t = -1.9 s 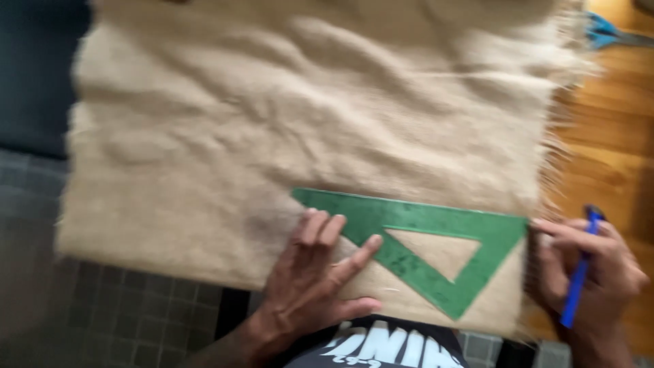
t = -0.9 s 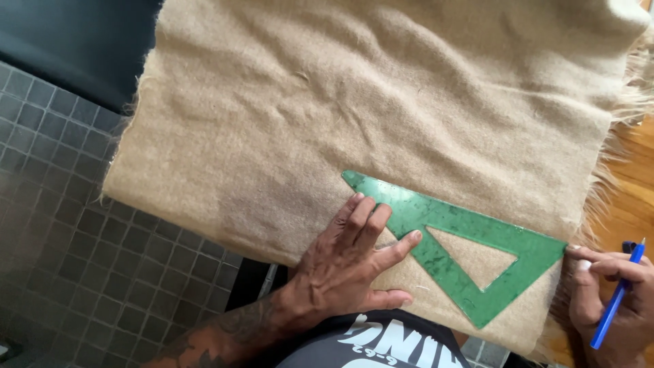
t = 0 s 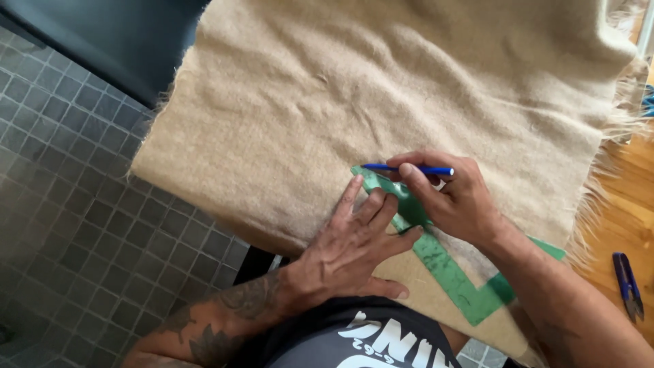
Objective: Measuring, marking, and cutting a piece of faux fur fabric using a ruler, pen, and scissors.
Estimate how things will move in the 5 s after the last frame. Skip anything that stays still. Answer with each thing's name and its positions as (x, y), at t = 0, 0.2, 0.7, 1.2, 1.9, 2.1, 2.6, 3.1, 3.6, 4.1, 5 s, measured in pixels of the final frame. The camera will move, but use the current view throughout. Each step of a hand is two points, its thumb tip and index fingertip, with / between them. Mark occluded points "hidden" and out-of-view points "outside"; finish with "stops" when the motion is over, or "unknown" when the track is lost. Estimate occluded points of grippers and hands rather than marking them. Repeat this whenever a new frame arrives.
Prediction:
green triangular ruler: (450, 250) (450, 252) (462, 237) (427, 239) (309, 181) (263, 158) (311, 171) (325, 177) (330, 177) (327, 184) (405, 52)
blue pen: (409, 169) (412, 171) (635, 251) (566, 266) (491, 240) (470, 233) (418, 214) (432, 217) (437, 213) (435, 210) outside
left hand: (405, 294)/(420, 226) (403, 297)/(420, 228) (400, 298)/(425, 228) (364, 295)/(378, 233) (266, 226)/(264, 175) (238, 197)/(221, 152) (292, 219)/(269, 154) (306, 229)/(286, 163) (311, 227)/(290, 161) (297, 229)/(288, 147) (165, 81)/(144, 101)
right hand: (403, 166)/(390, 162) (407, 170)/(396, 168) (624, 245)/(603, 245) (536, 278)/(544, 261) (488, 267)/(519, 237) (473, 244)/(484, 225) (388, 221)/(402, 218) (408, 219)/(416, 220) (412, 215)/(422, 216) (412, 228)/(419, 210) outside

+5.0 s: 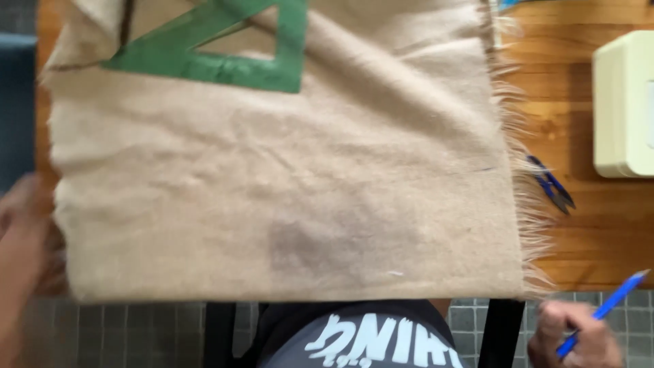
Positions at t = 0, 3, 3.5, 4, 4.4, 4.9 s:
blue pen: (603, 312) (536, 248) (491, 249) (490, 249) (526, 256) (524, 259)
beige faux fur fabric: (286, 153) hidden hidden (309, 170) (317, 145) (293, 138)
right hand: (550, 306)/(538, 316) (570, 296)/(533, 268) (511, 256)/(509, 248) (526, 253)/(505, 246) (529, 259)/(508, 252) (535, 272)/(523, 243)

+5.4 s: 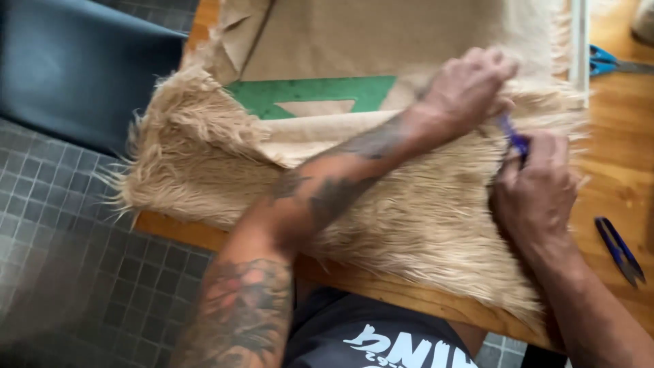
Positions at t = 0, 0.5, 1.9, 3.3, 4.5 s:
green triangular ruler: (312, 97) (345, 88) (410, 34) stops
blue pen: (514, 138) (496, 147) (497, 149) (492, 149) (451, 160)
beige faux fur fabric: (358, 169) (353, 158) (360, 134) (351, 141) (353, 142)
left hand: (506, 102)/(512, 73) (333, 99)/(322, 82) (177, 41)/(180, 31) (221, 133)/(218, 95) (188, 135)/(181, 121)
right hand: (521, 155)/(524, 142) (493, 161)/(529, 120) (498, 159)/(520, 124) (499, 170)/(508, 150) (458, 175)/(452, 133)

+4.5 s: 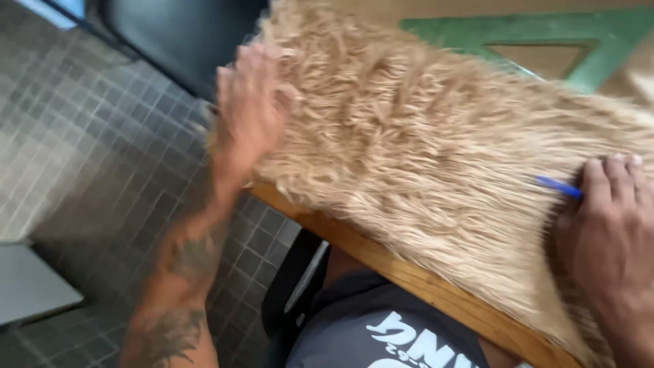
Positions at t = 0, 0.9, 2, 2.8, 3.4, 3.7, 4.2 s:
green triangular ruler: (542, 44) (542, 44) (584, 47) outside stops
blue pen: (564, 188) (484, 336) outside hidden hidden hidden hidden
beige faux fur fabric: (450, 143) (438, 138) (438, 138) (441, 126) (440, 153) (444, 148) (466, 163)
left hand: (297, 96)/(291, 80) (238, 165)/(240, 130) (500, 55)/(491, 23) (376, 121)/(310, 84) (382, 94)/(372, 20) (382, 99)/(382, 28) (408, 102)/(412, 35)
right hand: (568, 206)/(576, 160) (493, 309)/(478, 280) outside outside (633, 112)/outside (533, 65)/(558, 66) (557, 165)/(575, 137)

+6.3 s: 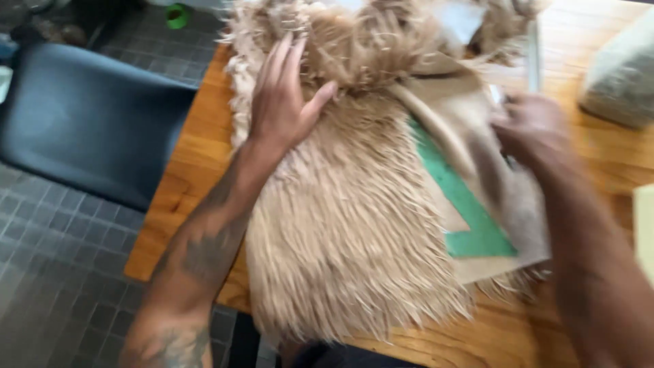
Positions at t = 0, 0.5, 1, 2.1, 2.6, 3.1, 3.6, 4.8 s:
beige faux fur fabric: (363, 184) (370, 172) hidden (435, 177) (449, 160) stops
blue-handled scissors: (499, 102) (505, 131) (590, 159) (514, 189) (518, 189) (526, 191) (539, 208) (525, 215)
white cloth: (450, 20) (450, 20) (450, 20) (450, 20) outside hidden hidden (157, 109)
left hand: (335, 86)/(301, 41) (429, 2)/(429, 9) unknown
right hand: (500, 124)/(503, 131) (483, 139)/(492, 143) (576, 170)/(601, 183) (491, 211)/(515, 205) (491, 212)/(519, 205) (496, 219)/(527, 209) (510, 239)/(542, 227) (493, 243)/(526, 230)

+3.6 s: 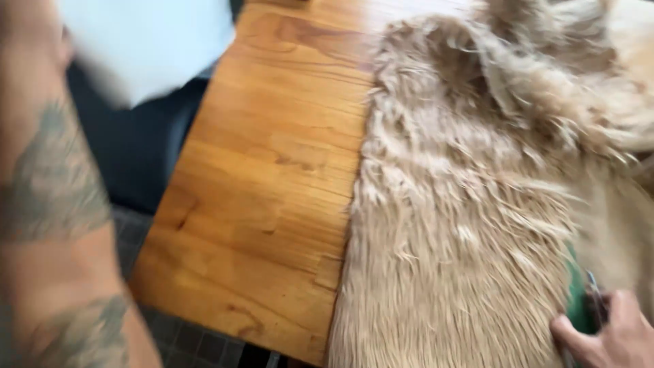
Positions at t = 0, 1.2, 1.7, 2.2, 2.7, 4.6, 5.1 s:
green triangular ruler: (579, 302) (579, 302) (579, 344) outside outside outside outside
beige faux fur fabric: (480, 204) (480, 204) (492, 220) (478, 266) (484, 309) (484, 309) (477, 316)
blue-handled scissors: (595, 294) (582, 316) (579, 303) (583, 312) outside outside outside
right hand: (555, 319)/(591, 306) (539, 332)/(576, 314) (541, 321)/(579, 318) (555, 316)/(585, 320) (596, 332)/(639, 339) outside outside

